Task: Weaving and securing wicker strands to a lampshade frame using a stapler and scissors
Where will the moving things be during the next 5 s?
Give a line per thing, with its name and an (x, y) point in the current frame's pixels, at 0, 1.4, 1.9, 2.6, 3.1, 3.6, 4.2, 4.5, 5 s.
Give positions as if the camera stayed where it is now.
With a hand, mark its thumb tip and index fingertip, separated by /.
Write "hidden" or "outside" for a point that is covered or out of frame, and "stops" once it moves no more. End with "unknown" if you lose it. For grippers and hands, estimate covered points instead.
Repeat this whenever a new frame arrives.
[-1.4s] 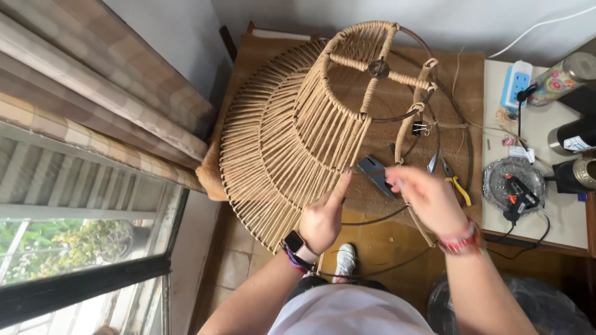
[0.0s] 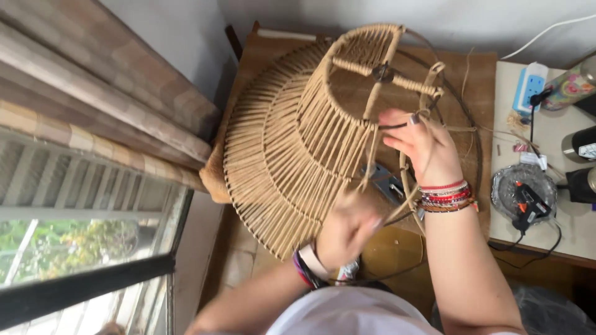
long tan wicker strand: (370, 167) (373, 205) (367, 210) (387, 209) (378, 209) (379, 202) (360, 188) (378, 192) (375, 205)
left hand: (377, 218)/(372, 234) (355, 227)/(347, 215) (358, 220)/(355, 243) (359, 233)/(351, 238) (361, 230)/(351, 236) (363, 222)/(344, 228) (356, 215)/(345, 225) (362, 218)/(344, 227) (357, 210)/(340, 220)
right hand: (411, 114)/(391, 111) (370, 243)/(363, 240) (355, 272)/(358, 274) (370, 234)/(361, 226) (376, 222)/(357, 203) (382, 196)/(358, 198) (368, 220)/(354, 221) (377, 204)/(368, 206) (386, 183)/(375, 189)

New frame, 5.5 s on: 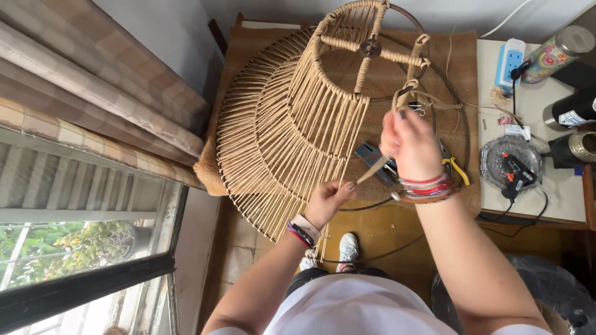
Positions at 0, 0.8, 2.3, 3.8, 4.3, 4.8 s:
long tan wicker strand: (374, 168) (363, 178) (362, 153) (364, 228) (372, 230) (383, 186)
left hand: (353, 186)/(349, 194) (344, 181)/(351, 189) (369, 172)/(370, 166) (340, 230)/(325, 230) stops
right hand: (391, 129)/(373, 131) (363, 139)/(367, 153) (368, 136)/(364, 135) (376, 216)/(362, 202) (392, 212)/(385, 214) (380, 224)/(362, 217)

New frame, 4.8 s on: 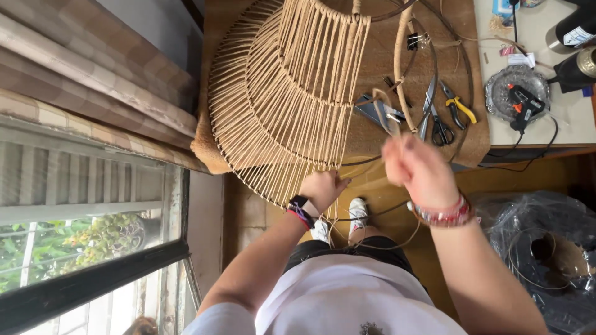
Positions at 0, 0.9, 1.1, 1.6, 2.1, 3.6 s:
long tan wicker strand: (391, 126) (388, 184) (358, 187) (362, 198) (347, 146) (353, 159)
left hand: (351, 183)/(339, 187) (348, 182)/(337, 187) (351, 178)/(355, 186) (332, 172)/(329, 176) (343, 178)/(348, 175) (353, 164)/(359, 165)
right hand: (395, 158)/(375, 155) (403, 148)/(382, 138) (376, 213)/(370, 214) (387, 213)/(385, 216) (352, 106)/(352, 102) (350, 156)/(353, 164)

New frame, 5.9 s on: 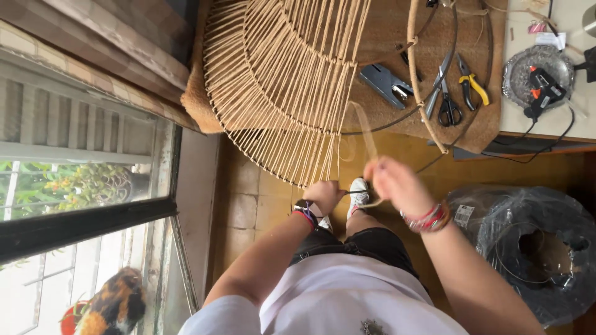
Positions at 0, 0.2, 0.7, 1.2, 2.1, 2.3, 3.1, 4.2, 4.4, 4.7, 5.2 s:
long tan wicker strand: (371, 154) (347, 208) (347, 212) (341, 221) (351, 164) (348, 163) (330, 188) (336, 185) (336, 184) (346, 182) (335, 215)
left hand: (345, 191)/(338, 193) (346, 182)/(346, 199) (349, 191)/(345, 203) (351, 184)/(344, 203) (362, 190)/(359, 192) (358, 188)/(358, 193) (325, 206)/(330, 210) (328, 188)/(329, 197) (339, 165)/(341, 164) (329, 201)/(336, 198) (337, 216)/(336, 229)
right hand: (379, 170)/(363, 176) (366, 222)/(366, 229) (361, 218)/(363, 223) (359, 213)/(356, 216) (350, 137)/(346, 131) (338, 137)/(338, 133) (336, 147)/(338, 148) (341, 191)/(343, 192) (333, 186)/(335, 190) (342, 228)/(335, 229) (352, 233)/(353, 234)

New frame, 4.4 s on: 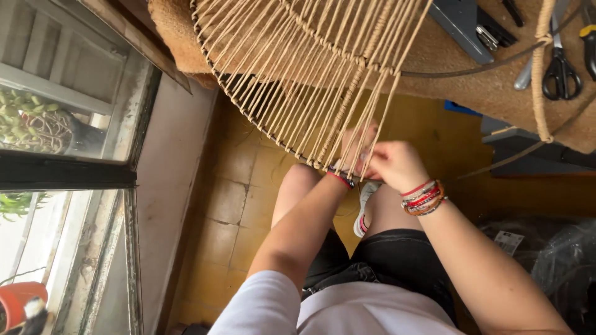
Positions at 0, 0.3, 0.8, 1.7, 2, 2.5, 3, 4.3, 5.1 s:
long tan wicker strand: (369, 158) (397, 147) (359, 208) (377, 187) (396, 193) (369, 216) (381, 209) (371, 146) (431, 59)
left hand: (374, 130)/(377, 132) (355, 182)/(366, 180) (364, 210)/(359, 231) (370, 223)/(359, 245) (359, 212)/(348, 213) (373, 221)/(367, 230) (372, 226)/(363, 245) (369, 167)/(367, 175) (415, 55)/(411, 61)
right hand: (368, 156)/(369, 164) (388, 225)/(374, 223) (381, 241)/(380, 243) (387, 246)/(380, 241) (392, 246)/(377, 235) (382, 249)/(373, 247) (386, 250)/(373, 236) (382, 113)/(382, 115) (448, 72)/(428, 62)

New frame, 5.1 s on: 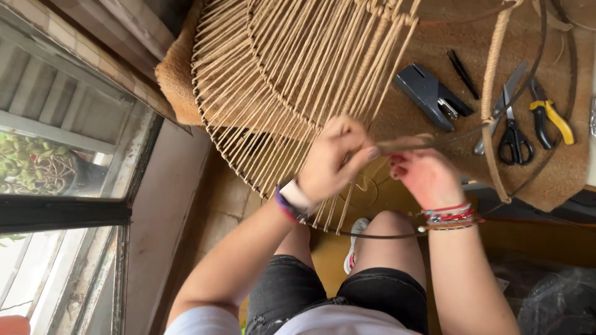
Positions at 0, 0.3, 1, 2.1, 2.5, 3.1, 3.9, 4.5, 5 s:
long tan wicker strand: (391, 147) (408, 220) (362, 196) (397, 244) (388, 237) (361, 231) (364, 205) (360, 167) (397, 126)
left hand: (373, 152)/(371, 153) (354, 257)/(345, 273) (356, 255)/(339, 245) (352, 254)/(347, 255) (354, 255)/(350, 261) (350, 259)/(342, 246) (338, 260)/(344, 226) (367, 197)/(359, 181) (396, 138)/(385, 126)
right hand: (409, 153)/(394, 142) (419, 150)/(393, 149) (421, 247)/(398, 219) (392, 246)/(372, 239) (376, 282)/(369, 265) (394, 271)/(379, 266) (374, 181)/(367, 175) (407, 150)/(400, 150) (376, 82)/(382, 84)

